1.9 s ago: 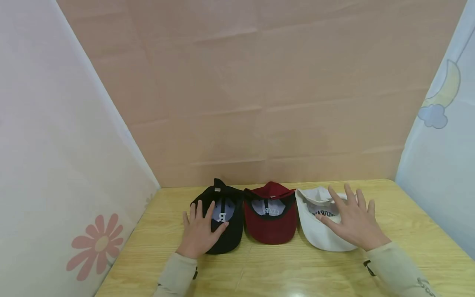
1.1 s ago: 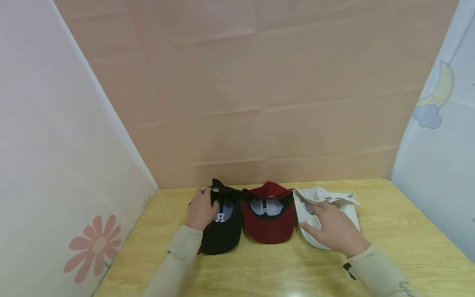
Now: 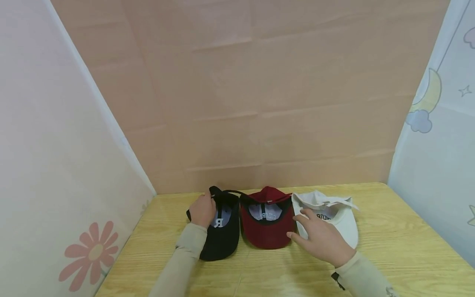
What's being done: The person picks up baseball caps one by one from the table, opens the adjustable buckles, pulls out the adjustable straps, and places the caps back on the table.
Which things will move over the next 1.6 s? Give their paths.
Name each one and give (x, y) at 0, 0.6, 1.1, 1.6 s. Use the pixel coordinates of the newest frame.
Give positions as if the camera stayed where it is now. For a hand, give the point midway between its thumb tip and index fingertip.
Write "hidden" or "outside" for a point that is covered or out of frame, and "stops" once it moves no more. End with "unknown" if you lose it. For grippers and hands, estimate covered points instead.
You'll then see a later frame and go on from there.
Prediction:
black baseball cap: (217, 224) (216, 234) (218, 237) (228, 239)
right hand: (295, 230) (293, 228) (290, 227) (284, 224)

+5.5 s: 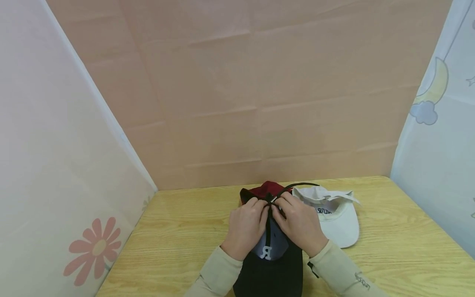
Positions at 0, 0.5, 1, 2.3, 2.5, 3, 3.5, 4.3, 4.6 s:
left hand: (272, 209) (272, 209) (272, 209) (271, 209) (270, 209) (268, 209) (263, 209) (258, 211) (257, 212)
right hand: (277, 210) (278, 209) (280, 208) (291, 200) (293, 199) (296, 196) (301, 196) (304, 195) (304, 194)

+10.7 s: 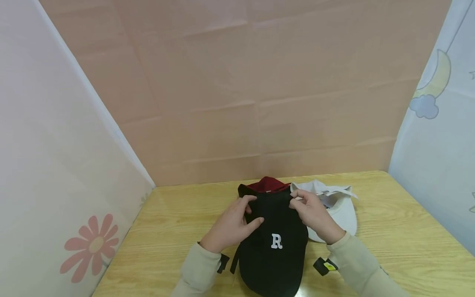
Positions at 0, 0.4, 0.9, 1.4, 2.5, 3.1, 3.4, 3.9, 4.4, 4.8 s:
black baseball cap: (274, 243) (277, 242) (276, 244) (268, 245) (214, 227) (209, 224) (206, 222) (213, 216) stops
left hand: (264, 212) (264, 211) (267, 218) (257, 218) (198, 203) (193, 200) (189, 198) (195, 192) (208, 198) (240, 194)
right hand: (293, 204) (292, 206) (285, 209) (284, 207) (287, 212) (289, 214) (289, 214) (289, 214) (288, 215) (286, 218)

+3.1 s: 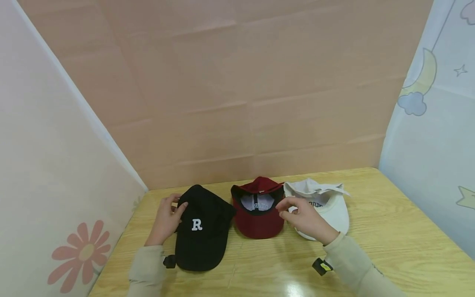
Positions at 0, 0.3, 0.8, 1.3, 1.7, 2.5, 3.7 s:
black baseball cap: (203, 227) (200, 224) (207, 218) stops
dark red baseball cap: (258, 209) (258, 209) (258, 209) (258, 209) (258, 209) (260, 209) (265, 229)
left hand: (186, 203) (182, 200) (188, 195) (202, 200) (233, 196) (260, 192) (260, 192)
right hand: (283, 214) (282, 214) (283, 214) (282, 215) (280, 218) (274, 224) (275, 207)

